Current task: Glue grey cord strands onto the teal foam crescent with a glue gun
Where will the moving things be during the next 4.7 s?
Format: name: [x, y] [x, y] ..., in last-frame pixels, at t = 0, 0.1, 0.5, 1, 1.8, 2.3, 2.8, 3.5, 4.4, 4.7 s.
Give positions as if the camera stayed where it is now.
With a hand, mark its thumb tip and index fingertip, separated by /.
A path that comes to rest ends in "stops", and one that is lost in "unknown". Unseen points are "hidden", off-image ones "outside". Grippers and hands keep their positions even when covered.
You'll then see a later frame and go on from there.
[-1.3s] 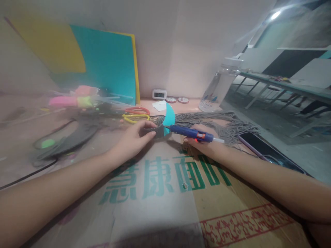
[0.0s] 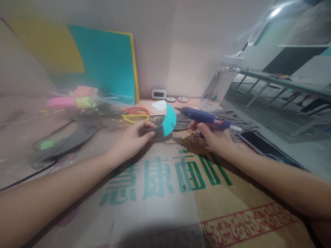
blue glue gun: [206, 119] [208, 108] [197, 88] [174, 95] [173, 100] stops
teal foam crescent partly wrapped in grey cord: [167, 125] [168, 126] [170, 132] [167, 127] [158, 120] [162, 122] [164, 129] [172, 141] [177, 153] [180, 158]
grey cord strand: hidden hidden [198, 140] [198, 140] [179, 139] [168, 139] [166, 146] [170, 137] [176, 138] [178, 138]
right hand: [196, 122]/[193, 126] [203, 112]/[196, 120] [192, 93]/[191, 99] [172, 101]/[174, 100] [171, 129]/[167, 121] [168, 140]/[164, 139] [171, 151]/[172, 149] [175, 137]/[174, 137] [179, 127]/[180, 129] [178, 128]/[181, 128]

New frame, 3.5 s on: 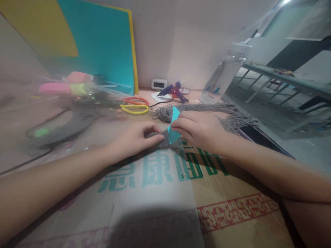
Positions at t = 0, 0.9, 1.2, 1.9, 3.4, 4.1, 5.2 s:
teal foam crescent partly wrapped in grey cord: [172, 132] [177, 144] [180, 149] [180, 145] [164, 126] [165, 116] [163, 117]
grey cord strand: [170, 128] [176, 129] [178, 130] [171, 133] [171, 136] [169, 136] [167, 132]
left hand: [164, 137]/[161, 140] [167, 147]/[166, 148] [168, 152]/[168, 153] [167, 148]/[165, 149] [158, 123]/[156, 126] [161, 128]/[155, 133] [162, 131]/[154, 132]
right hand: [176, 127]/[174, 129] [180, 118]/[181, 120] [179, 119]/[182, 120] [170, 124]/[170, 124] [171, 125]/[175, 133] [167, 130]/[166, 131] [168, 129]/[170, 135]

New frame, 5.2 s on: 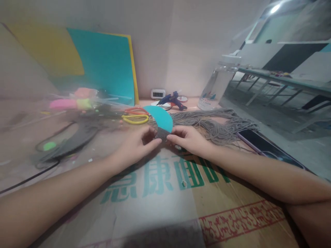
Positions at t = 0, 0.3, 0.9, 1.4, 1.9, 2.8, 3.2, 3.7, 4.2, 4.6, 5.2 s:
teal foam crescent partly wrapped in grey cord: [162, 126] [163, 125] [162, 125] [161, 127] [163, 129] [164, 132] [164, 133] [164, 132] [165, 131] [164, 133] [166, 128]
grey cord strand: [167, 140] [155, 134] hidden hidden hidden hidden hidden [155, 133] hidden hidden hidden
left hand: [161, 140]/[154, 141] [155, 128]/[150, 137] [159, 135]/[159, 138] [158, 135]/[154, 142] [159, 136]/[156, 140] [159, 134]/[155, 141] [155, 133]/[153, 142] [153, 127]/[152, 140] [160, 136]/[159, 135] [158, 135]/[157, 140] [156, 132]/[152, 137]
right hand: [167, 138]/[169, 143] [168, 136]/[170, 141] [168, 137]/[170, 141] [165, 143]/[168, 145] [168, 136]/[171, 136] [167, 137]/[171, 139] [167, 137]/[171, 139] [167, 136]/[171, 138] [167, 137]/[170, 138] [167, 137]/[170, 139] [168, 133]/[171, 135]

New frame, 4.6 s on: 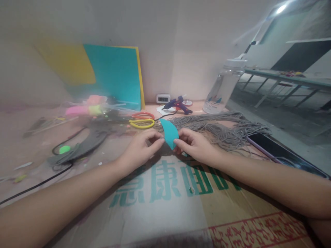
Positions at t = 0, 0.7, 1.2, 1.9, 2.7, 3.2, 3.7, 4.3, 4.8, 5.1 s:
teal foam crescent partly wrapped in grey cord: [170, 137] [172, 133] [172, 136] [171, 137] [170, 137] [172, 134] [171, 137] [174, 136] [175, 133] [175, 133]

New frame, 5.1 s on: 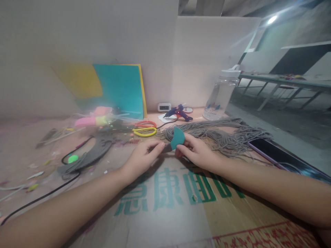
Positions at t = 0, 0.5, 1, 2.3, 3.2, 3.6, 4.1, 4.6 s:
teal foam crescent partly wrapped in grey cord: [176, 141] [175, 146] [175, 158] [171, 150] [176, 154] stops
grey cord strand: [168, 146] [168, 147] [167, 153] [176, 155] [178, 166] [176, 169] [173, 167] [173, 167]
left hand: [165, 144]/[168, 149] [165, 147]/[169, 144] [163, 148]/[169, 144] [159, 143]/[162, 138] [167, 148]/[167, 147] [167, 147]/[162, 153] [166, 146]/[163, 153] [166, 146]/[164, 151]
right hand: [178, 147]/[178, 147] [179, 148]/[178, 146] [179, 147]/[176, 146] [182, 147]/[179, 148] [177, 146]/[179, 151] [176, 147]/[178, 153] [191, 121]/[190, 118] [179, 119]/[181, 116]

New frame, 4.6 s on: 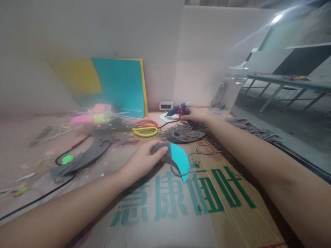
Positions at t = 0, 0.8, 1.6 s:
blue glue gun: [180, 110] [203, 123] [205, 148]
left hand: [168, 148]/[166, 153] [165, 145]/[162, 151] [170, 152]/[168, 145]
right hand: [181, 119]/[183, 116] [194, 131]/[196, 134] [191, 154]/[190, 150]

